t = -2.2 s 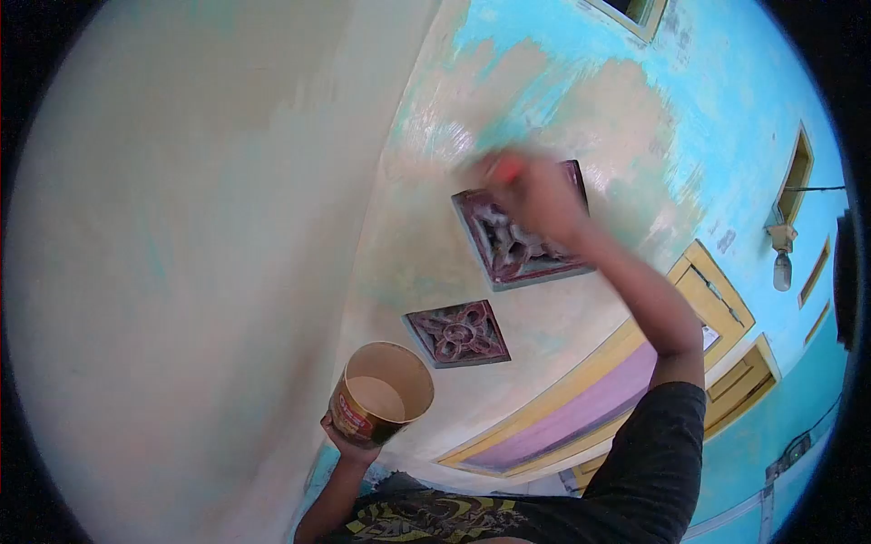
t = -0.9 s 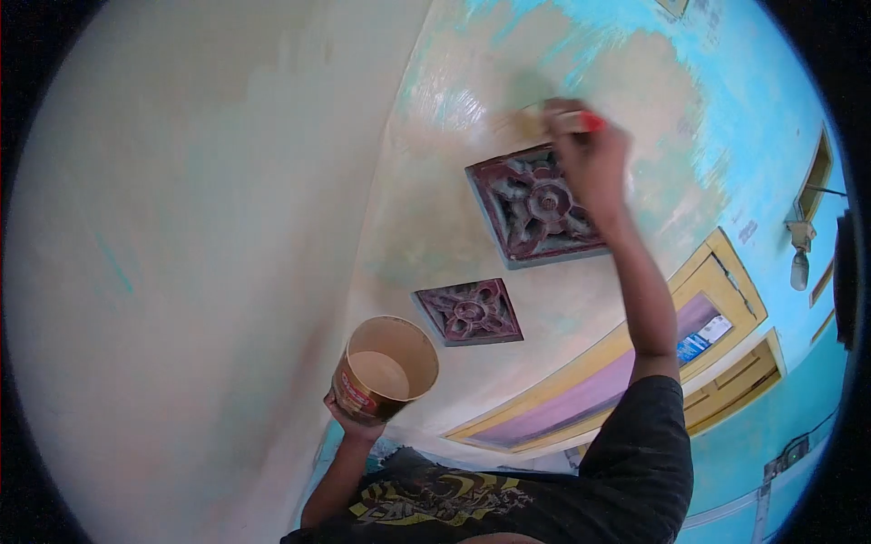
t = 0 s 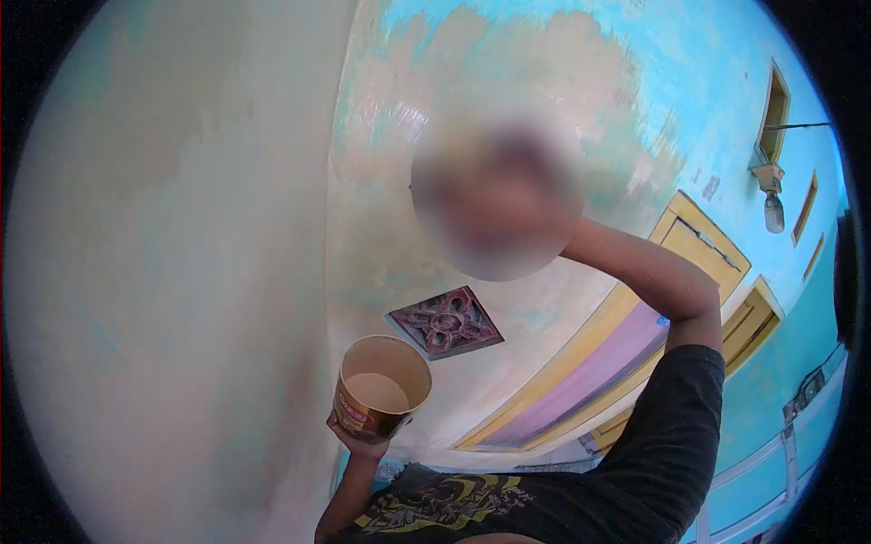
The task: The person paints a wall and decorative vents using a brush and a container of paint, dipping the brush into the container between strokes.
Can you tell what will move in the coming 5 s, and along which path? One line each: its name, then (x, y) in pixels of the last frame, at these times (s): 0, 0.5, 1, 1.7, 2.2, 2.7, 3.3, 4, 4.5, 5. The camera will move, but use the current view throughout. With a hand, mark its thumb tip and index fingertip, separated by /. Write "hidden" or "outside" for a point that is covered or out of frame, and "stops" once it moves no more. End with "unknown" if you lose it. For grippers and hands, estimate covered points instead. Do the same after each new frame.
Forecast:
gold paint can with red label: (381, 388) (381, 391) (386, 389) (392, 390) (396, 394) (399, 412) (441, 402) (428, 420) (414, 436) (415, 426)
paintbrush with red-tipped handle: (514, 90) (531, 73) (511, 87) (567, 11) (523, 167) (520, 392) (549, 409) (495, 408) (445, 430) (488, 382)
left hand: (328, 414)/(361, 384) (327, 418)/(364, 386) (337, 410)/(376, 381) (343, 412)/(380, 383) (346, 412)/(383, 384) (365, 419)/(404, 399) (420, 408)/(461, 397) (416, 428)/(440, 415) (376, 441)/(404, 422) (373, 442)/(400, 417)
right hand: (482, 182)/(462, 174) (546, 56)/(543, 54) (521, 88)/(512, 76) (568, 42)/(549, 16) (537, 195)/(521, 162) (546, 382)/(538, 385) (570, 404)/(561, 408) (501, 412)/(502, 407) (450, 430)/(452, 424) (488, 383)/(487, 382)

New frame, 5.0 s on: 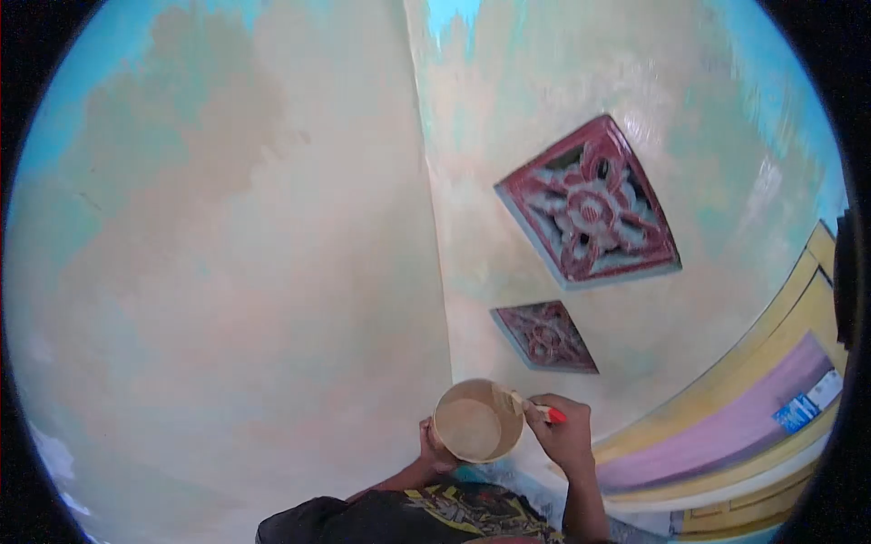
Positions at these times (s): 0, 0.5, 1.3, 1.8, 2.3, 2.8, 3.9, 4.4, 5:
gold paint can with red label: (475, 422) (470, 404) (439, 397) (439, 395) (440, 392) (434, 387) (432, 385) (434, 388) (444, 370)
paintbrush with red-tipped handle: (527, 407) (536, 397) (515, 361) (499, 346) (498, 343) (492, 330) (481, 340) (495, 347) (509, 357)
left hand: (428, 418)/(467, 408) (424, 407)/(463, 397) (393, 417)/(425, 396) (398, 417)/(425, 392) (395, 413)/(423, 390) (390, 412)/(413, 386) (387, 413)/(413, 385) (389, 408)/(417, 385) (398, 379)/(437, 364)
right hand: (524, 407)/(529, 406) (553, 386)/(551, 397) (527, 356)/(545, 364) (516, 340)/(532, 340) (522, 334)/(533, 340) (519, 320)/(527, 324) (500, 325)/(504, 327) (515, 342)/(519, 341) (522, 352)/(522, 357)

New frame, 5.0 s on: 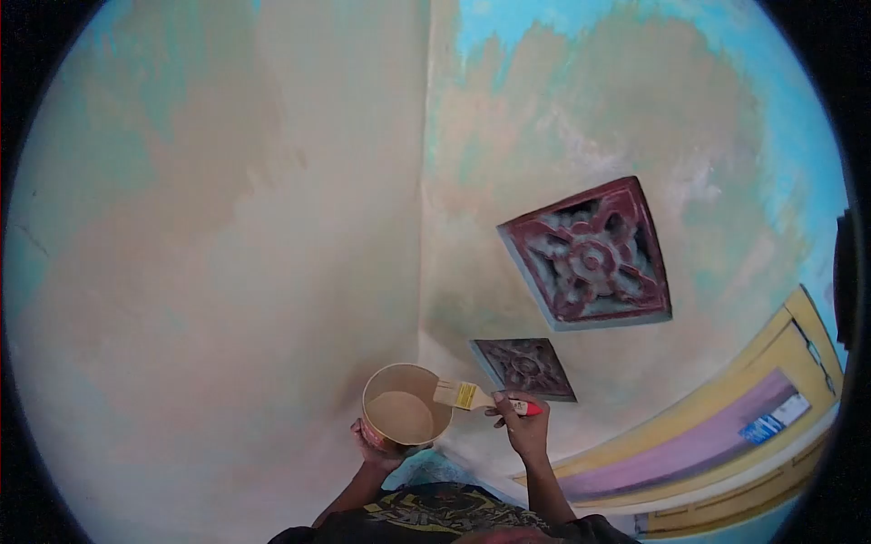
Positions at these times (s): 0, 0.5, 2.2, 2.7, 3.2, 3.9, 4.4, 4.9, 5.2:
gold paint can with red label: (404, 408) (440, 398) hidden hidden hidden (435, 400) (432, 398) stops
paintbrush with red-tipped handle: (482, 400) (522, 394) outside outside outside outside outside (559, 34) outside
left hand: (354, 420)/(396, 400) (386, 403)/(429, 384) unknown
right hand: (497, 396)/(495, 399) (538, 391)/(537, 395) outside (638, 33)/(620, 14) (667, 24)/(656, 1) (673, 14)/outside outside (573, 13)/(571, 15) (548, 10)/(537, 0)

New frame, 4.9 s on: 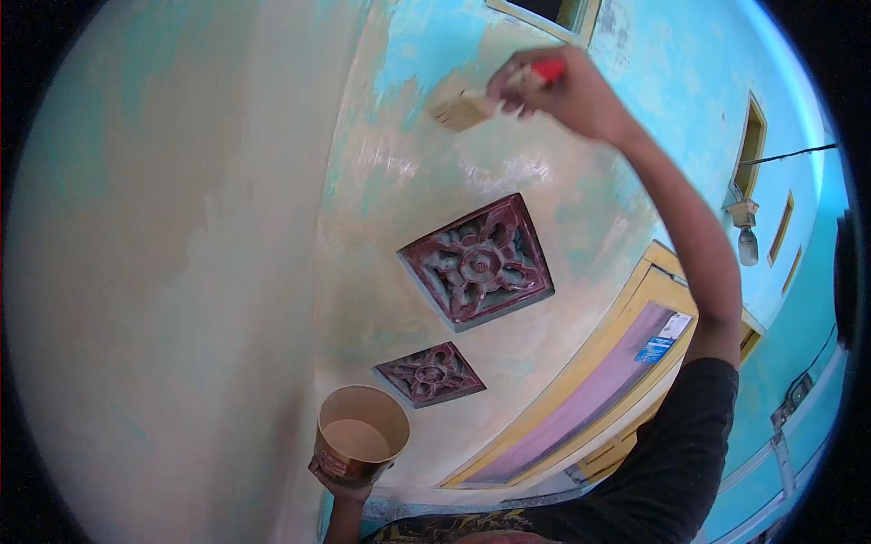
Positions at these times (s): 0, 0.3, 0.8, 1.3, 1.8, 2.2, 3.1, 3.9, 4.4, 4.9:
paintbrush with red-tipped handle: (493, 95) (472, 55) (443, 35) outside outside (408, 33) (375, 86) (375, 71) (402, 28) outside
right hand: (512, 82)/(505, 81) (486, 74)/(478, 64) (456, 60)/(453, 46) (442, 26)/(440, 15) (433, 7)/outside (401, 26)/(402, 16) (383, 66)/(384, 72) (378, 56)/(377, 49) (423, 24)/(409, 20) (424, 23)/(410, 17)

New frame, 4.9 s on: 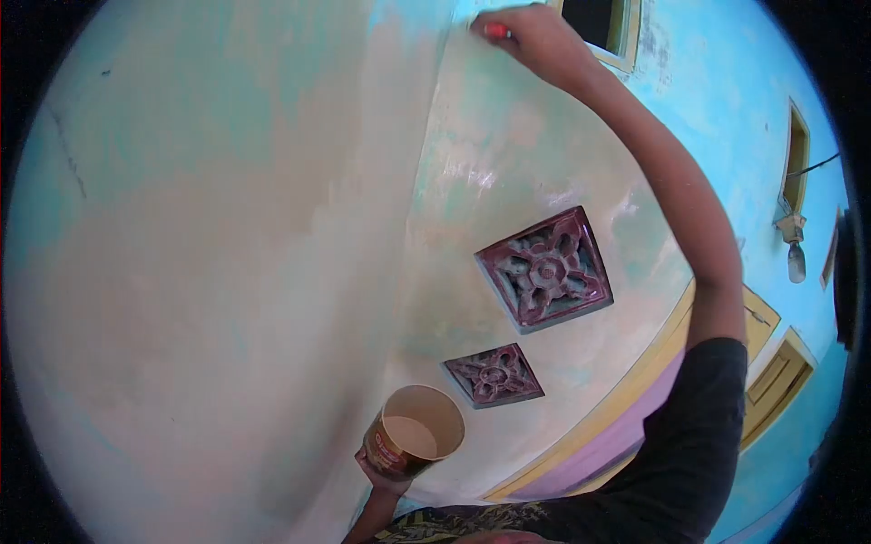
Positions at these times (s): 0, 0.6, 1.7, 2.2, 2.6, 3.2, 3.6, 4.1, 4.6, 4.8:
gold paint can with red label: hidden (422, 437) (419, 443) (425, 440) (428, 444) (408, 451) (406, 446) (409, 445) (408, 450) (413, 452)
paintbrush with red-tipped handle: (485, 27) (482, 76) (482, 62) (481, 84) (457, 255) (456, 190) (458, 213) (453, 246) (507, 190) (458, 189)
right hand: (492, 56)/(479, 51) (494, 73)/(485, 71) (487, 56)/(486, 64) (482, 85)/(481, 90) (455, 249)/(456, 250) (460, 198)/(457, 190) (453, 225)/(450, 220) (453, 249)/(451, 239) (506, 200)/(503, 189) (466, 188)/(460, 176)

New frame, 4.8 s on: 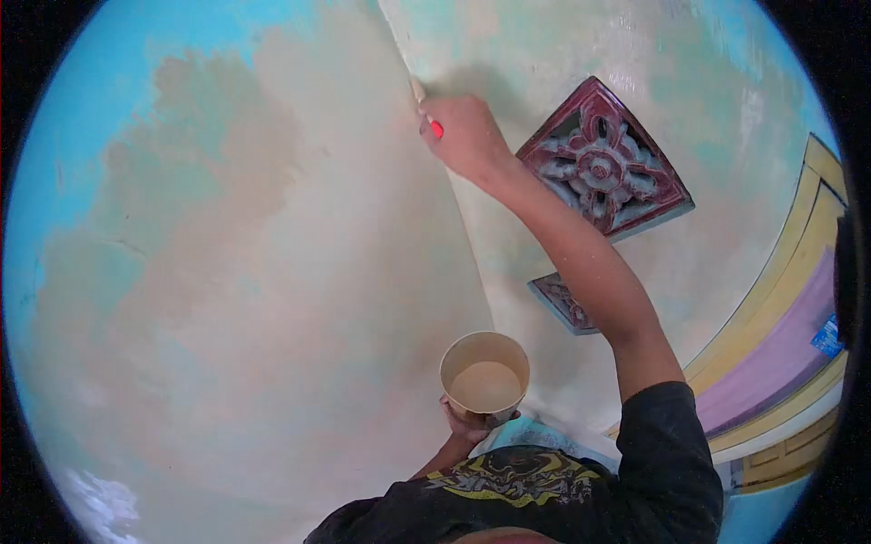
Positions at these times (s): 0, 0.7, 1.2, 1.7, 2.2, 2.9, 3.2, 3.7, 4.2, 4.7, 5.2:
gold paint can with red label: (483, 378) (479, 375) (483, 374) (491, 379) (484, 383) (579, 385) (589, 391) (582, 397) (592, 378) stops
paintbrush with red-tipped handle: (426, 113) (482, 63) (465, 43) (394, 9) (530, 294) (588, 383) (622, 398) (618, 418) (633, 426) (641, 429) (643, 427)
left hand: (442, 392)/(487, 372) (442, 393)/(482, 370) (441, 390)/(481, 368) (443, 393)/(479, 373) (439, 394)/(481, 373) (537, 367)/(580, 378) (559, 369)/(593, 376) (559, 361)/(591, 375) (566, 357)/(601, 373) (570, 370)/(599, 374) (561, 359)/(600, 372)
right hand: (432, 109)/(424, 100) (467, 68)/(463, 52) (478, 64)/(482, 57) (403, 26)/(402, 19) (534, 301)/(536, 289) (588, 388)/(595, 388) (613, 402)/(622, 402) (622, 420)/(622, 423) (639, 430)/(636, 430) (647, 434)/(646, 435) (648, 430)/(648, 432)

